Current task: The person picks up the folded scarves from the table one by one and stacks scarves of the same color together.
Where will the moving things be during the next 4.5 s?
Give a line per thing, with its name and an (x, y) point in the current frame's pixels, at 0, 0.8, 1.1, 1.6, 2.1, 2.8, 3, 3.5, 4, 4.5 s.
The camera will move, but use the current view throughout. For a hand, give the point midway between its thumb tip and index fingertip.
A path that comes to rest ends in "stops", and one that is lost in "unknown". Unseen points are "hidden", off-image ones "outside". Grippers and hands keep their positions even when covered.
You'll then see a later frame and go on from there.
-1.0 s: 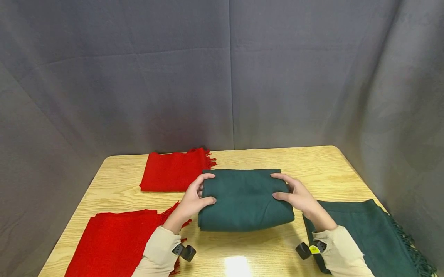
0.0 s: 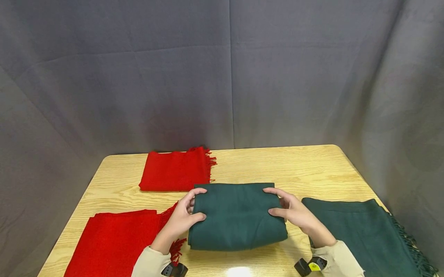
dark green folded scarf: (237, 215) (234, 228) (234, 231) stops
left hand: (209, 199) (207, 211) (208, 215) (206, 217) (201, 215) (220, 203) (226, 204) (243, 206) (266, 204) (281, 201)
right hand: (264, 196) (261, 208) (260, 211) (260, 214) (267, 213) (281, 209) (286, 209) (299, 207) (316, 204) (334, 203)

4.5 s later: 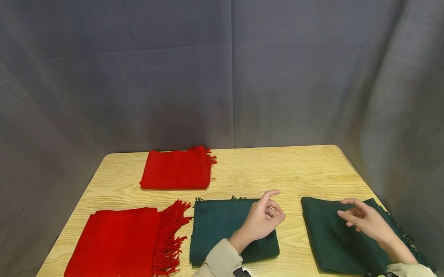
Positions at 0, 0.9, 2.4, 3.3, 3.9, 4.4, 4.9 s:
dark green folded scarf: (357, 236) (357, 236) (348, 235) (344, 237) stops
left hand: (281, 199) (298, 208) (303, 216) (308, 225) (310, 229) (308, 226) (307, 222)
right hand: (333, 202) (365, 207) (361, 213) (354, 215) (351, 216) (354, 215) (355, 213)

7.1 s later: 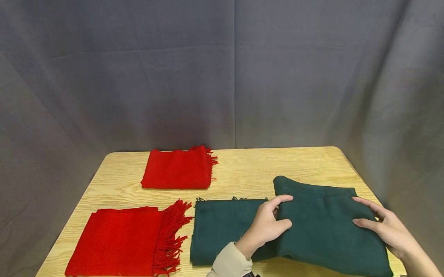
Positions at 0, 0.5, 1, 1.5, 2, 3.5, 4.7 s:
dark green folded scarf: (324, 225) (316, 222) (303, 219) (290, 217) (280, 216) (246, 215) (235, 222)
left hand: (288, 206) (279, 203) (268, 202) (256, 201) (246, 200) (214, 204) (205, 212)
right hand: (343, 202) (336, 199) (324, 197) (312, 195) (303, 193) (270, 193) (259, 200)

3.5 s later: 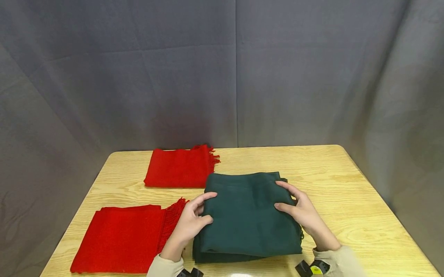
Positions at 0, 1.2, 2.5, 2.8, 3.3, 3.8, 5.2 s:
dark green folded scarf: (248, 213) (237, 220) (238, 223) (238, 223) (237, 223) (237, 222) (241, 215)
left hand: (217, 202) (208, 210) (204, 214) (205, 214) (208, 213) (213, 212) (219, 205)
right hand: (272, 191) (261, 198) (269, 210) (266, 211) (263, 208) (259, 207) (263, 203)

